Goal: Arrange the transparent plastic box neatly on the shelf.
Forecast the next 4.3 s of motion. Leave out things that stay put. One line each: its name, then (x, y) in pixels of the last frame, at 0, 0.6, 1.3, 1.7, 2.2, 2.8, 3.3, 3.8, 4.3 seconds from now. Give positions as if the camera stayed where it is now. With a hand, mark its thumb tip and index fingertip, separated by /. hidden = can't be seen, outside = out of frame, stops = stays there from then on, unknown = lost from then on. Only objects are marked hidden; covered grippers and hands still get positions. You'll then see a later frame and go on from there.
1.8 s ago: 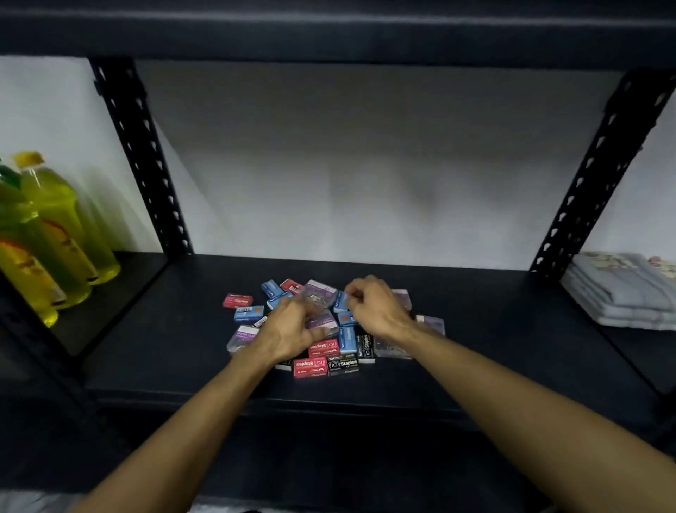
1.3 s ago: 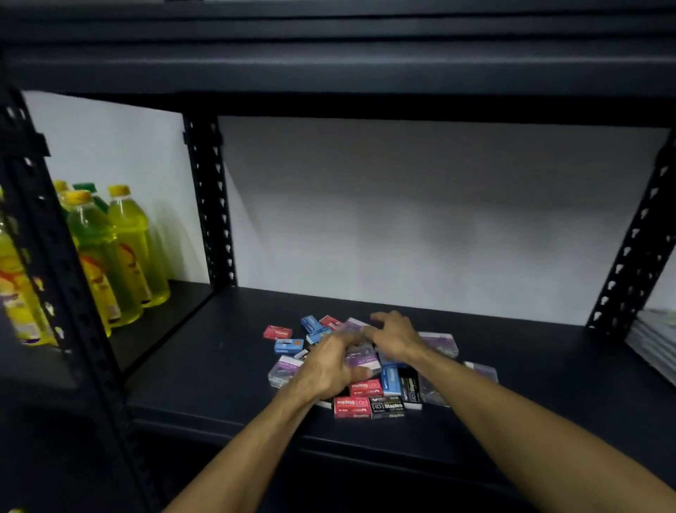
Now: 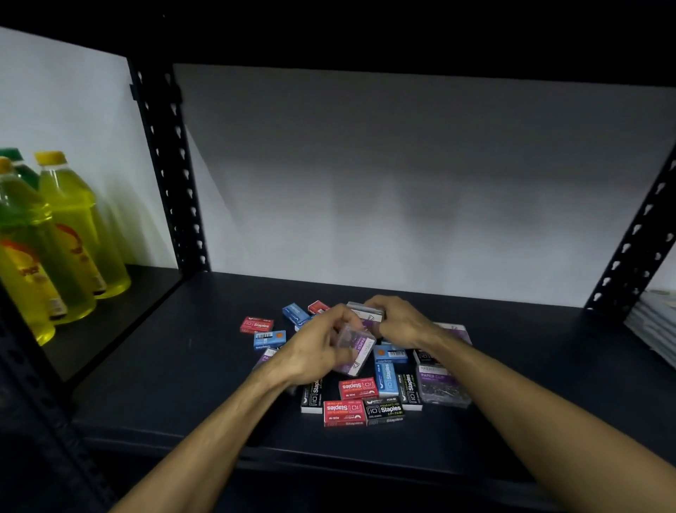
clear paper clip box with purple label: (354, 350) (338, 350) (266, 311) (212, 307) (208, 306) stops
clear paper clip box with purple label: (365, 315) (362, 319) (344, 304) (276, 295) (256, 305) stops
left hand: (355, 353)/(360, 331) (329, 357)/(330, 327) (259, 319)/(265, 298) (206, 310)/(210, 294) (195, 311)/(203, 293) (186, 308)/(198, 295) (183, 313)/(197, 294) (211, 282)/(209, 257) (365, 303)/(369, 287)
right hand: (369, 334)/(362, 309) (367, 333)/(362, 308) (343, 313)/(340, 294) (280, 299)/(275, 284) (257, 307)/(253, 294) (254, 309)/(251, 295) (257, 306)/(255, 289) (286, 300)/(284, 285) (429, 311)/(422, 305)

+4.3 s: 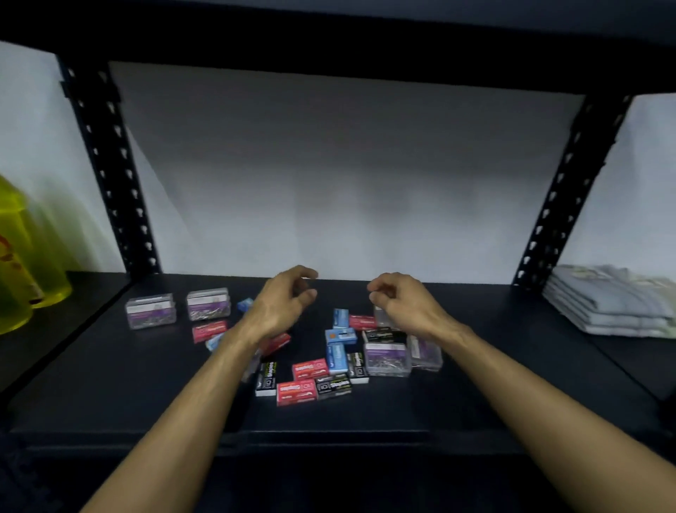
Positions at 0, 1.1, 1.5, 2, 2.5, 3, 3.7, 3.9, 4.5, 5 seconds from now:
clear paper clip box with purple label: (381, 316) (393, 308) (389, 311) (390, 312) (391, 313) (391, 313) (356, 304) (305, 307) (123, 332) (113, 342)
clear paper clip box with purple label: (425, 352) (423, 331) (430, 324) (434, 322) (434, 321) (430, 318) (415, 308) (372, 306) (209, 313) (159, 330)
left hand: (313, 290)/(317, 276) (383, 320)/(390, 293) (379, 318)/(385, 302) (379, 317)/(386, 302) (381, 318)/(387, 302) (383, 319)/(387, 301) (351, 307)/(358, 284) (299, 310)/(311, 286) (120, 339)/(134, 317) (112, 344)/(123, 324)
right hand: (371, 293)/(365, 289) (415, 333)/(428, 311) (438, 339)/(428, 306) (440, 333)/(436, 309) (432, 327)/(435, 295) (433, 329)/(431, 314) (422, 313)/(415, 294) (375, 311)/(371, 296) (221, 316)/(215, 294) (172, 328)/(164, 308)

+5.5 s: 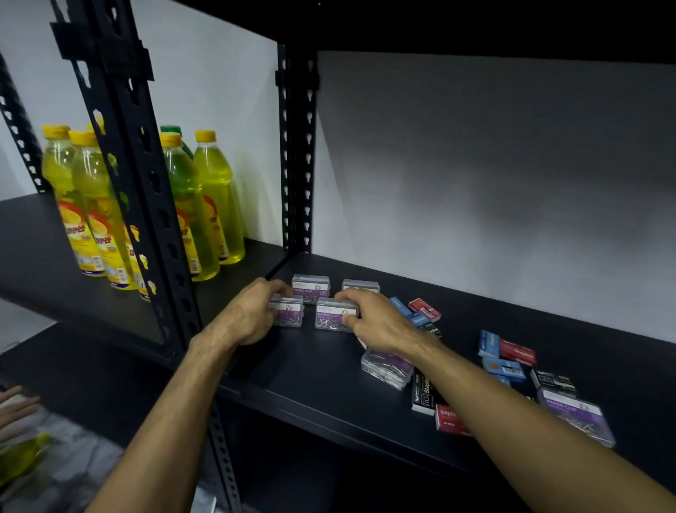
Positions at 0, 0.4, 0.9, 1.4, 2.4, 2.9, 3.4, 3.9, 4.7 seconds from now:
clear paper clip box with purple label: (286, 311) (310, 315) stops
clear paper clip box with purple label: (335, 314) (362, 319) (360, 320) (356, 319) (354, 315) stops
clear paper clip box with purple label: (387, 367) (387, 367) (387, 367) (387, 367) (387, 367) (403, 373) (416, 381) (420, 368) (457, 367)
clear paper clip box with purple label: (577, 416) (577, 416) (577, 416) (577, 416) (577, 416) (567, 415) (567, 418) (582, 420) (539, 391)
left hand: (273, 308)/(291, 294) (296, 310)/(313, 294) (292, 307)/(310, 292) (291, 309)/(309, 292) (401, 318)/(405, 297) (418, 389)/(424, 352) (434, 406)/(427, 371) (419, 370)/(435, 358) (450, 369)/(473, 351)
right hand: (343, 315)/(335, 295) (372, 320)/(363, 299) (368, 322)/(361, 298) (364, 320)/(356, 297) (494, 333)/(477, 320) (567, 401)/(551, 380) (564, 417)/(550, 400) (582, 421)/(573, 397) (542, 395)/(528, 368)

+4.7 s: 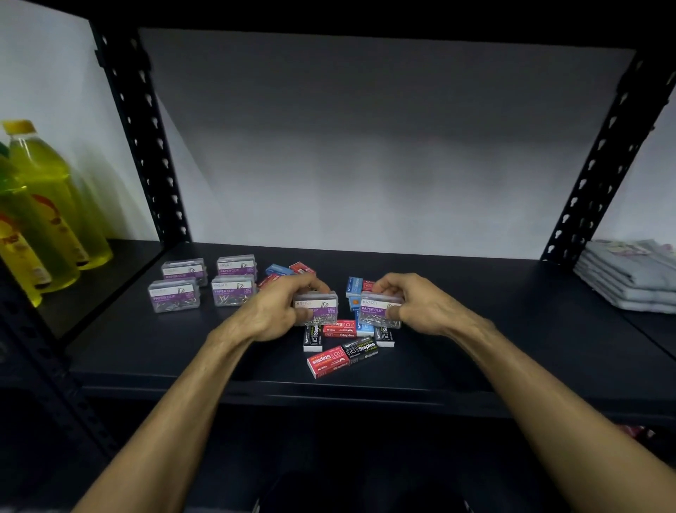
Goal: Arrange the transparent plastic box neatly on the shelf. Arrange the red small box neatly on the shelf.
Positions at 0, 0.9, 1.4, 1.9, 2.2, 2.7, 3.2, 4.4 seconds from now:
clear paper clip box with purple label: (316, 308) (168, 313) (158, 322) stops
clear paper clip box with purple label: (379, 310) (236, 300) (215, 315) (216, 315) stops
left hand: (312, 312)/(328, 291) (160, 319)/(169, 303) (149, 325)/(156, 311) (150, 324)/(156, 308) (154, 323)/(157, 308) (157, 300)/(153, 289) (202, 270)/(202, 258) (279, 283)/(274, 273)
right hand: (384, 313)/(372, 295) (247, 303)/(233, 279) (226, 316)/(214, 292) (227, 314)/(215, 291) (227, 314)/(215, 290) (232, 313)/(225, 283) (283, 284)/(272, 269) (298, 267)/(308, 272)

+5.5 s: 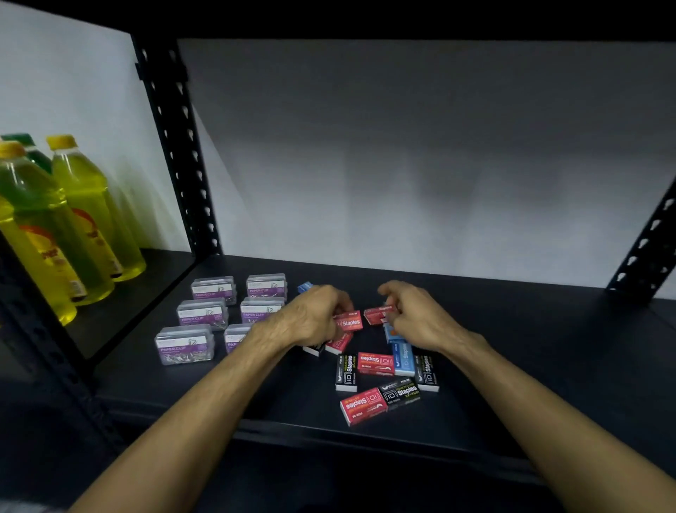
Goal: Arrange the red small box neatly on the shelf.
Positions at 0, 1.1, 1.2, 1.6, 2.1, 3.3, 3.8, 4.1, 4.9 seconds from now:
small red staples box: (348, 322) (354, 327) (367, 320) (496, 316) (568, 329) hidden (570, 330) stops
small red staples box: (379, 314) (407, 334) (428, 328) (612, 338) (670, 335) (656, 349) stops
left hand: (343, 331)/(351, 314) (348, 331)/(359, 321) (363, 324)/(372, 314) (488, 322)/(498, 313) (555, 331)/(567, 324) (547, 330)/(545, 297) (429, 323)/(428, 300) (388, 338)/(389, 317) (371, 414)/(368, 389)
right hand: (390, 313)/(377, 297) (403, 333)/(393, 327) (422, 329)/(411, 321) (595, 344)/(577, 338) (653, 345)/(623, 340) (580, 320)/(584, 289) (469, 325)/(467, 310) (413, 332)/(408, 322) (377, 360)/(377, 343)

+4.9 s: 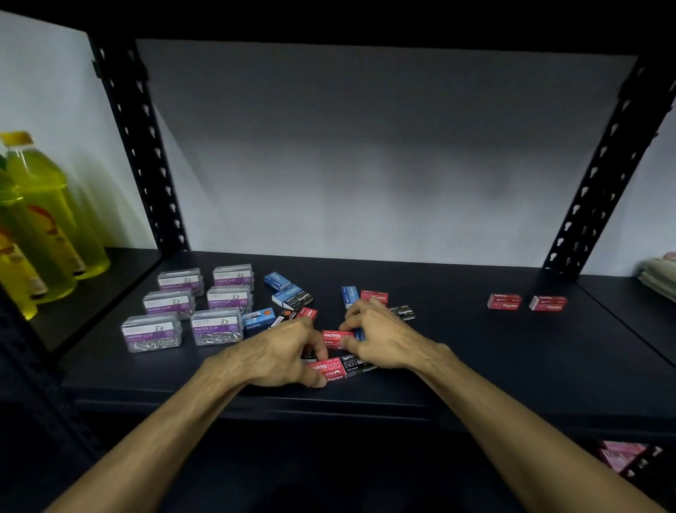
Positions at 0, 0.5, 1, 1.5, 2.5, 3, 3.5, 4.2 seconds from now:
small red staples box: (328, 370) (326, 366) (328, 350) (327, 332) (307, 325) (311, 317) (382, 309) (496, 319)
small red staples box: (336, 340) (355, 336) (359, 329) (361, 327) (351, 326) (358, 325) (434, 314) (561, 322)
left hand: (329, 381)/(327, 361) (328, 377)/(328, 360) (326, 361)/(329, 347) (329, 337)/(344, 319) (304, 331)/(315, 311) (310, 321)/(323, 304) (380, 311)/(393, 299) (490, 318)/(500, 308)
right hand: (337, 337)/(338, 322) (355, 340)/(358, 327) (364, 332)/(366, 327) (355, 336)/(356, 330) (356, 332)/(345, 312) (364, 324)/(351, 315) (440, 316)/(427, 309) (562, 325)/(560, 326)

